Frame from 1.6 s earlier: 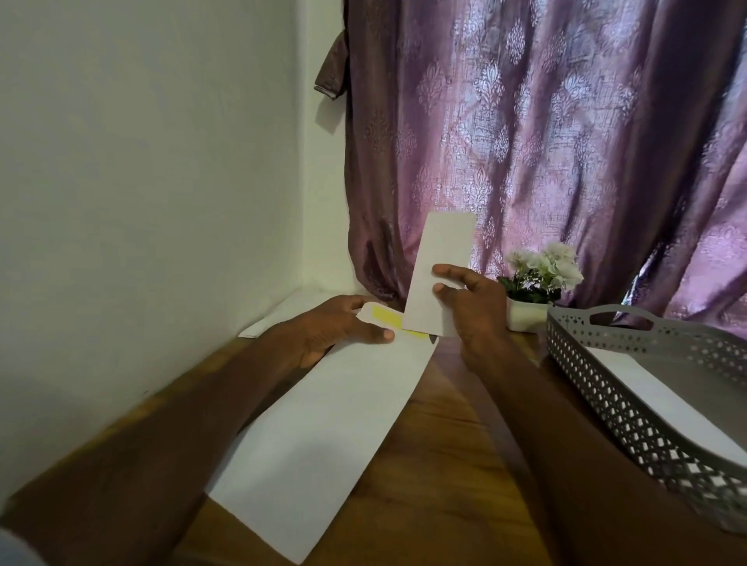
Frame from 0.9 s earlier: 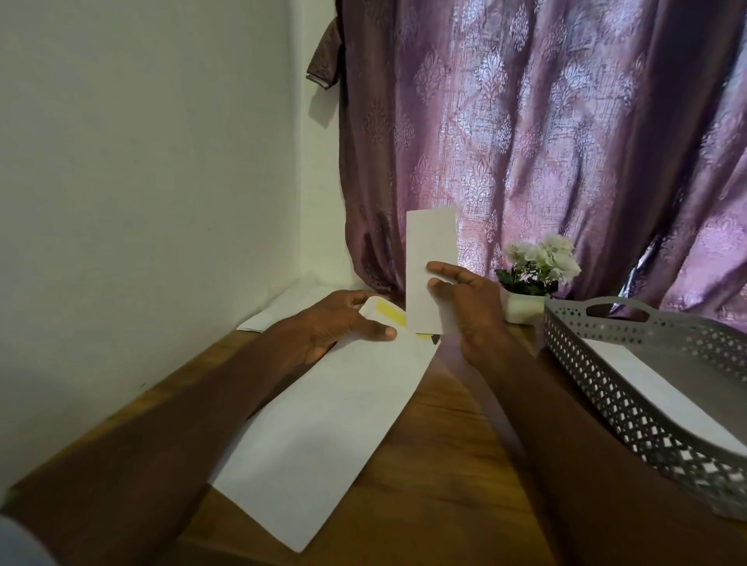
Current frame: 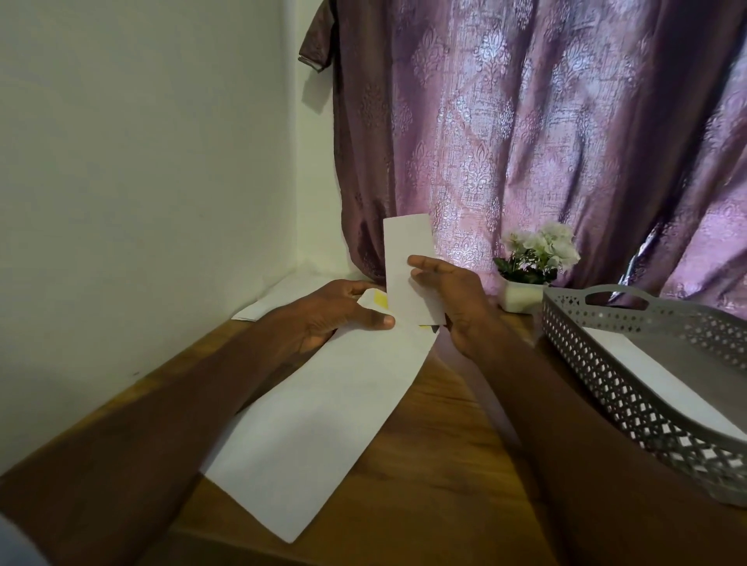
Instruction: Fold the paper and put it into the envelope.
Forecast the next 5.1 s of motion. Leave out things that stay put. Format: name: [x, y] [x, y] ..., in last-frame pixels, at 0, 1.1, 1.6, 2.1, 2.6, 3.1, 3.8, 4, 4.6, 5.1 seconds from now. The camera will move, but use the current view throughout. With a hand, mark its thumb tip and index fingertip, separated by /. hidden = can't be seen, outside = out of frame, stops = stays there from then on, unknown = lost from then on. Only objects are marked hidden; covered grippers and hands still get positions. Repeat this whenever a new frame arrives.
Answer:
long white envelope: [322, 410] [330, 406] [342, 398] [342, 389] [342, 395] stops
folded white paper: [412, 271] [402, 273] [427, 260] [423, 267] [428, 275] [422, 279] [414, 283] [411, 286] [408, 293] [408, 295]
left hand: [397, 323]/[394, 300] [393, 300]/[387, 292] [392, 305]/[389, 303] [379, 292]/[379, 297] [385, 298]/[387, 303] stops
right hand: [414, 274]/[409, 261] [410, 286]/[407, 283] [426, 281]/[426, 282] [427, 279]/[428, 277] [436, 277]/[437, 273] [432, 272]/[430, 271] [414, 283]/[416, 281] [410, 289]/[411, 290] [408, 298]/[405, 297] [409, 294]/[405, 293]

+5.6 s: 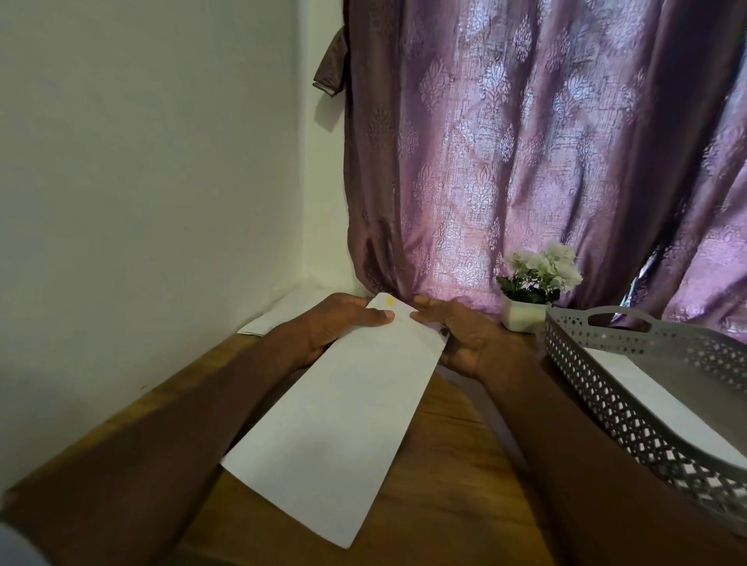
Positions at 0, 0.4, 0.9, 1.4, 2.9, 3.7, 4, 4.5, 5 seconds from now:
long white envelope: [347, 413] [345, 413] [338, 405] [349, 416] [359, 399] [365, 413] [366, 413] [366, 396] [383, 402]
left hand: [390, 319]/[389, 324] [388, 313]/[385, 321] [369, 286]/[367, 306] [381, 300]/[386, 316] [366, 291]/[369, 304] [379, 313]/[376, 304] [370, 301]/[370, 305] [355, 294]/[354, 291] [349, 281]/[354, 303]
right hand: [411, 320]/[410, 306] [408, 320]/[409, 304] [416, 283]/[406, 302] [400, 289]/[419, 318] [411, 298]/[417, 309] [400, 327]/[401, 316] [399, 325]/[401, 313] [414, 296]/[413, 306] [406, 317]/[410, 306]

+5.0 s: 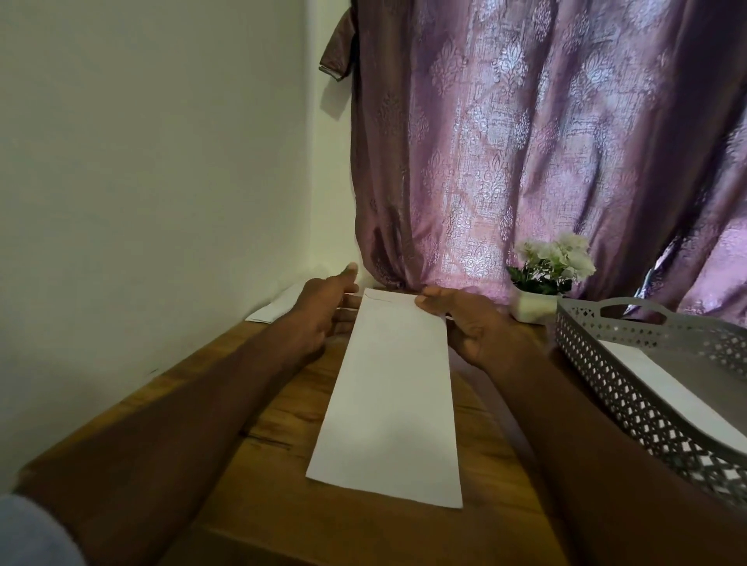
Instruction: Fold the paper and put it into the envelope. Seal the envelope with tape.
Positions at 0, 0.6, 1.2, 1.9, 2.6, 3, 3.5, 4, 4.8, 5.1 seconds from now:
long white envelope: [391, 390] [390, 388] [409, 404] [409, 357] [418, 309] [344, 408] [386, 399] [379, 403] [383, 410] [352, 407]
small roll of sticker tape: hidden hidden hidden hidden [527, 364] [527, 364] [527, 364] [527, 364] [527, 364] [511, 353]
left hand: [357, 269]/[362, 291] [385, 294]/[380, 294] [367, 262]/[369, 286] [353, 281]/[344, 292] [332, 297]/[328, 284] [250, 371]/[275, 377] [323, 384]/[319, 350] [317, 384]/[319, 350] [304, 387]/[327, 350] [390, 349]/[397, 325]
right hand: [415, 305]/[419, 294] [410, 293]/[410, 298] [405, 314]/[408, 309] [399, 318]/[398, 321] [479, 310]/[445, 290] [415, 458]/[391, 412] [341, 395]/[352, 364] [451, 401]/[466, 368] [480, 412]/[474, 372] [522, 365]/[537, 337]

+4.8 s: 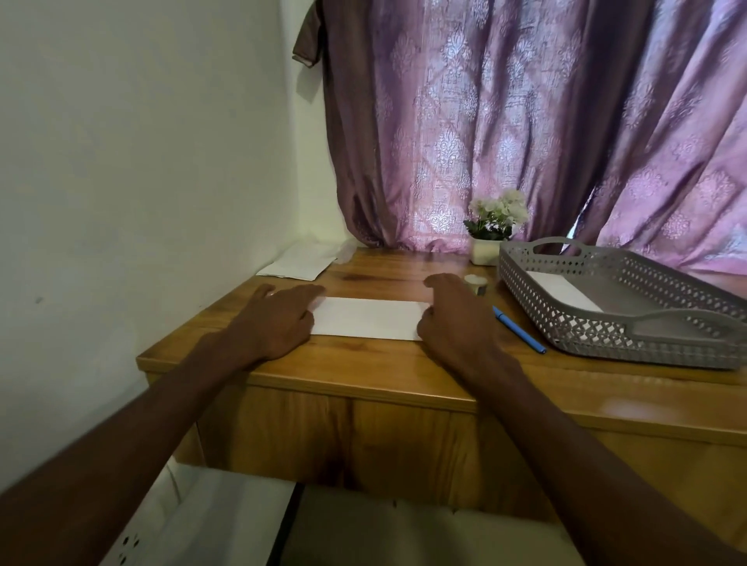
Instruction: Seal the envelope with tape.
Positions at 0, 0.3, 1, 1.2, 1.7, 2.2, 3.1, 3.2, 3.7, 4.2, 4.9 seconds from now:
long white envelope: [366, 319] [345, 318] [345, 318] [345, 318] [345, 318] [345, 318] [345, 318] [345, 318] [345, 318] [343, 316] [338, 316]
small roll of sticker tape: [474, 285] [461, 279] [433, 266] [429, 265] [430, 270] [454, 280] hidden hidden hidden hidden hidden
left hand: [311, 309]/[324, 286] [369, 279]/[374, 264] [419, 251]/[419, 253] [418, 252]/[417, 253] [411, 257]/[413, 253] [416, 267]/[414, 265] [424, 257]/[416, 267] [418, 253]/[410, 267] [409, 278]/[405, 270] [418, 302]/[407, 297] [417, 265]/[413, 267]
right hand: [432, 313]/[429, 290] [464, 285]/[475, 266] [443, 276]/[439, 270] [435, 273]/[427, 269] [436, 273]/[432, 273] [458, 272]/[462, 262] [435, 256]/[432, 268] [435, 253]/[434, 268] [434, 248]/[439, 263] [424, 260]/[426, 266] [426, 264]/[424, 275]

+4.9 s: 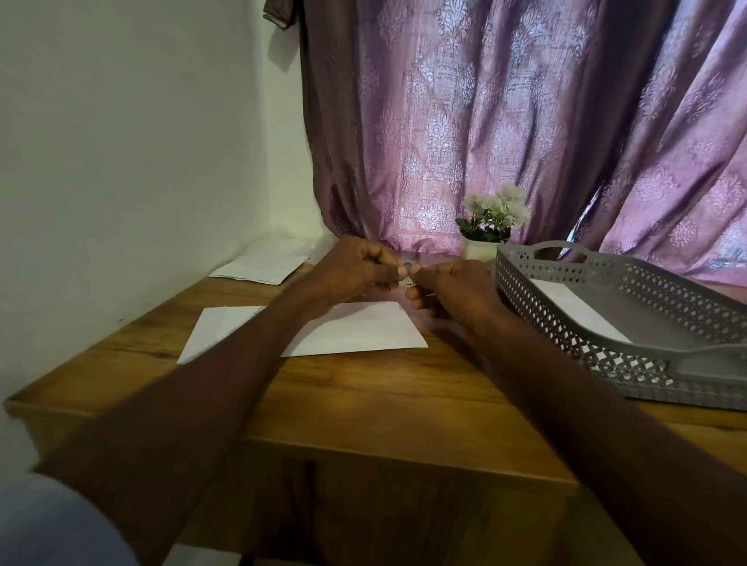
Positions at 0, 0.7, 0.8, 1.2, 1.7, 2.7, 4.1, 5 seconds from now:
small stamp-like tape piece: [407, 273] [413, 291] [412, 305] [408, 327] [413, 332] stops
left hand: [403, 270]/[399, 272] [401, 291]/[394, 288] [397, 308]/[386, 305] [396, 321]/[393, 311] [398, 327]/[395, 309] [407, 314]/[392, 313] [397, 308]/[391, 314] [401, 317]/[395, 313]
right hand: [415, 269]/[412, 282] [416, 283]/[412, 274] [410, 295]/[410, 286] [408, 327]/[401, 311] [410, 333]/[406, 313] [403, 335]/[409, 308] [418, 319]/[419, 315] [402, 319]/[419, 321]

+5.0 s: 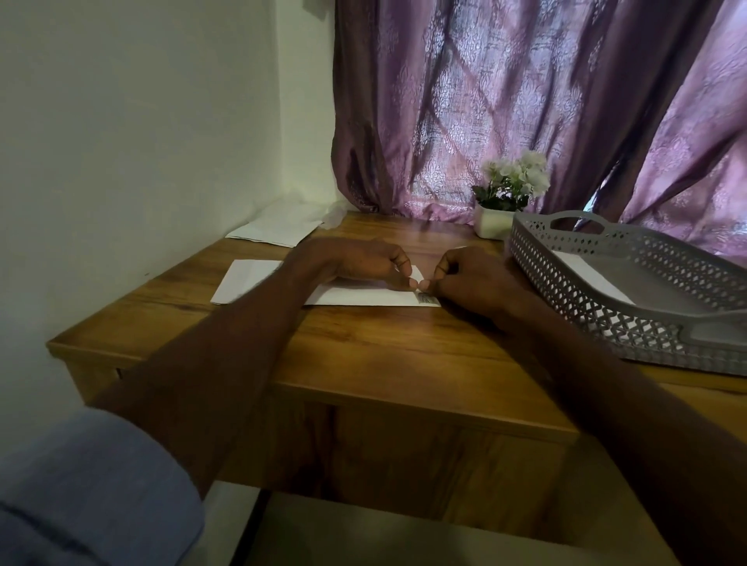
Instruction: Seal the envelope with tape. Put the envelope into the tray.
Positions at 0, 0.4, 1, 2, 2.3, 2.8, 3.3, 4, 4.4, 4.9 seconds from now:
long white envelope: [327, 287] [327, 288] [329, 287] [324, 282] [332, 283] [335, 261] [357, 194] [599, 190] [592, 269] [584, 282]
small stamp-like tape piece: [426, 296] [424, 298] [426, 296] hidden hidden hidden [448, 259] [588, 272] hidden hidden
left hand: [416, 282]/[410, 279] [414, 281]/[410, 278] [417, 281]/[410, 276] [254, 271]/[216, 274] [268, 263]/[229, 263] [246, 252]/[234, 229] [247, 220]/[236, 197] [538, 101]/[523, 93] [527, 199]/[511, 194] [527, 220]/[525, 221]
right hand: [417, 284]/[433, 287] [411, 298]/[431, 285] [426, 288]/[433, 280] [414, 267]/[423, 267] [414, 271]/[425, 278] [426, 252]/[434, 237] [439, 182]/[440, 175] [665, 221]/[668, 223] [661, 306]/[674, 313] [614, 290]/[634, 294]

